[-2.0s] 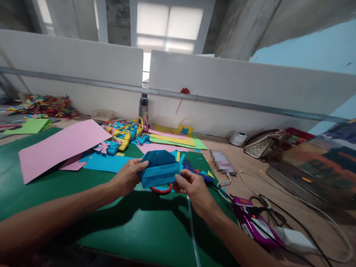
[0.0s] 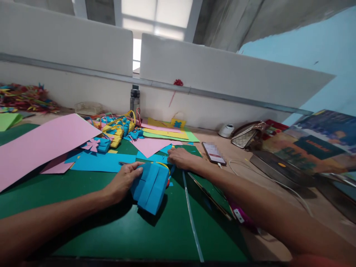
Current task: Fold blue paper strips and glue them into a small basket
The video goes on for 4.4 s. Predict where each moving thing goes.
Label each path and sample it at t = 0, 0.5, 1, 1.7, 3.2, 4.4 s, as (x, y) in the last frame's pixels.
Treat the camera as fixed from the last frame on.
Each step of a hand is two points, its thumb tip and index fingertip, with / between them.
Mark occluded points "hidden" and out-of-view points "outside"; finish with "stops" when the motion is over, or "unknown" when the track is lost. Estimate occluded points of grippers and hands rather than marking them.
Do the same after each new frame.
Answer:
folded blue paper basket: (150, 187) (151, 196) (157, 234) (154, 239) (147, 238) (154, 231)
narrow blue paper strip: (171, 168) (171, 121) (179, 165) (175, 169) (180, 170) (182, 167)
left hand: (148, 168)/(151, 166) (151, 172)/(151, 176) (157, 196)/(159, 205) (160, 202)/(156, 213) (153, 201)/(151, 213) (155, 200)/(151, 215)
right hand: (173, 160)/(173, 164) (181, 126)/(178, 128) (174, 153)/(179, 148) (168, 164)/(169, 160) (164, 179)/(164, 182) (168, 179)/(164, 176)

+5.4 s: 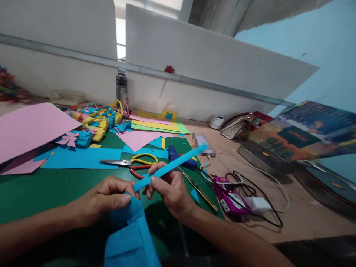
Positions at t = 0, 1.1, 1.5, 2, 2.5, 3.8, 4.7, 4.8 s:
folded blue paper basket: (130, 236) (126, 241) (127, 241) (125, 242) (127, 240) (136, 199) (133, 190) (131, 186)
narrow blue paper strip: (171, 166) (169, 162) (171, 161) (173, 158) (167, 158) (125, 158) (125, 149) (130, 143)
blue hot glue gun: (179, 158) (179, 158) (179, 158) (179, 158) (179, 158) (174, 155) (186, 151) (179, 153)
wide blue paper strip: (149, 151) (149, 151) (149, 151) (149, 151) (149, 151) (149, 151) (164, 151) (160, 155)
left hand: (131, 198)/(129, 211) (132, 203)/(132, 218) (132, 203)/(132, 218) (134, 203)/(131, 219) (135, 199)/(134, 213) (135, 171)/(135, 176) (131, 164)/(132, 164) (127, 156)/(128, 154)
right hand: (150, 178)/(149, 173) (155, 167)/(155, 167) (156, 164)/(156, 167) (156, 161)/(156, 178) (152, 160)/(159, 183) (186, 163)/(178, 155) (183, 159)/(182, 152) (178, 164)/(176, 152)

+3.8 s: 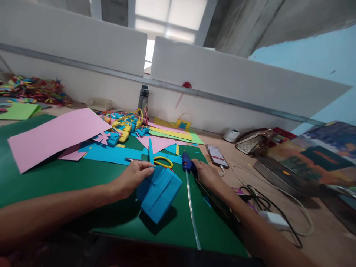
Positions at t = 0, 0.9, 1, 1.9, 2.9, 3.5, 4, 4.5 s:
folded blue paper basket: (159, 192) (157, 185) (157, 181) hidden (168, 172) (168, 175) (178, 179) (186, 187)
narrow blue paper strip: (151, 158) (152, 151) (157, 146) hidden (149, 142) (148, 145) (161, 149) (171, 156)
blue hot glue gun: (187, 162) (202, 159) (195, 160) (204, 157) (196, 172) (195, 171) (216, 161) (226, 165)
wide blue paper strip: (169, 157) (183, 156) (181, 159) hidden (134, 161) stops
left hand: (160, 169)/(157, 174) (157, 163)/(155, 164) (156, 156)/(154, 156) unknown
right hand: (200, 171)/(192, 163) (198, 166)/(197, 160) (193, 169)/(192, 159) (195, 162)/(195, 165) (189, 181)/(186, 169) (188, 178)/(186, 173) (202, 168)/(198, 164) (203, 171)/(200, 166)

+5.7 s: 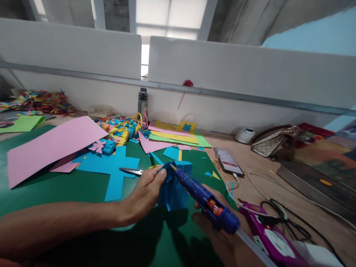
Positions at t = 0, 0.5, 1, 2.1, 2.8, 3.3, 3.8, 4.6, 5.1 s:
folded blue paper basket: (174, 187) (175, 188) (176, 189) (175, 190) (175, 188) (176, 191) (165, 179) (170, 219) (175, 252)
narrow blue paper strip: (157, 159) (159, 159) (159, 160) (160, 160) (159, 158) (160, 160) (150, 156) (174, 157) (195, 173)
blue hot glue gun: (207, 201) (207, 201) (205, 201) (204, 202) (201, 201) (203, 200) (228, 165) (194, 173) (190, 169)
left hand: (170, 167)/(172, 182) (172, 169)/(173, 183) (171, 168)/(174, 183) (172, 169)/(174, 184) (169, 167)/(171, 182) (170, 171)/(178, 184) (161, 162)/(163, 174) (156, 198)/(176, 195) (171, 207)/(175, 221)
right hand: (199, 205)/(193, 183) (196, 207)/(194, 184) (197, 206)/(193, 185) (194, 207)/(191, 185) (194, 206)/(191, 183) (195, 206)/(193, 183) (218, 171)/(222, 152) (202, 180)/(198, 164) (185, 200)/(171, 180)

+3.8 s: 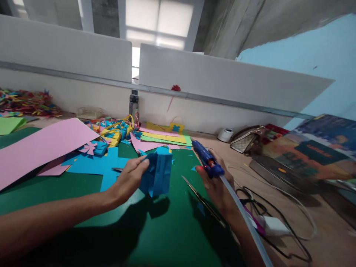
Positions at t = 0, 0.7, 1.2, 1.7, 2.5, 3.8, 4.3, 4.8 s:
folded blue paper basket: (156, 173) (161, 203) (165, 229) (161, 225) (155, 219) (155, 216) (155, 219) (155, 220)
narrow blue paper strip: (143, 154) (163, 153) (181, 165) (198, 171) (192, 163) (191, 161) stops
blue hot glue gun: (207, 159) (182, 167) stops
left hand: (153, 158)/(154, 169) (149, 187)/(166, 184) (161, 194)/(165, 206) unknown
right hand: (200, 164)/(204, 148) (189, 174)/(185, 161) (172, 187)/(161, 173) (173, 206)/(167, 194) (171, 173)/(175, 183) (166, 177)/(167, 182) (164, 179)/(167, 184) (164, 181)/(162, 181)

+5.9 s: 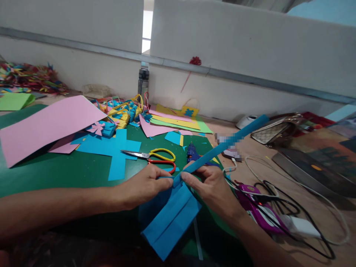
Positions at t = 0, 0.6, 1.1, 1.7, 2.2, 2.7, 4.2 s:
folded blue paper basket: (170, 218) (169, 215) (176, 212) (178, 197) (179, 200) (180, 207) (190, 204)
narrow blue paper strip: (220, 148) (220, 149) (230, 150) (248, 152) (257, 158) (240, 142) (202, 155)
left hand: (178, 182)/(173, 193) (172, 184)/(169, 195) (176, 185)/(177, 195) (183, 177)/(184, 182) (184, 183)/(181, 189) (187, 184)/(181, 188) (191, 185)/(191, 188)
right hand: (181, 170)/(177, 176) (180, 171)/(178, 176) (180, 183)/(175, 180) (187, 176)/(182, 173) (185, 179)/(183, 177) (190, 174)/(193, 186) (197, 173)/(204, 183)

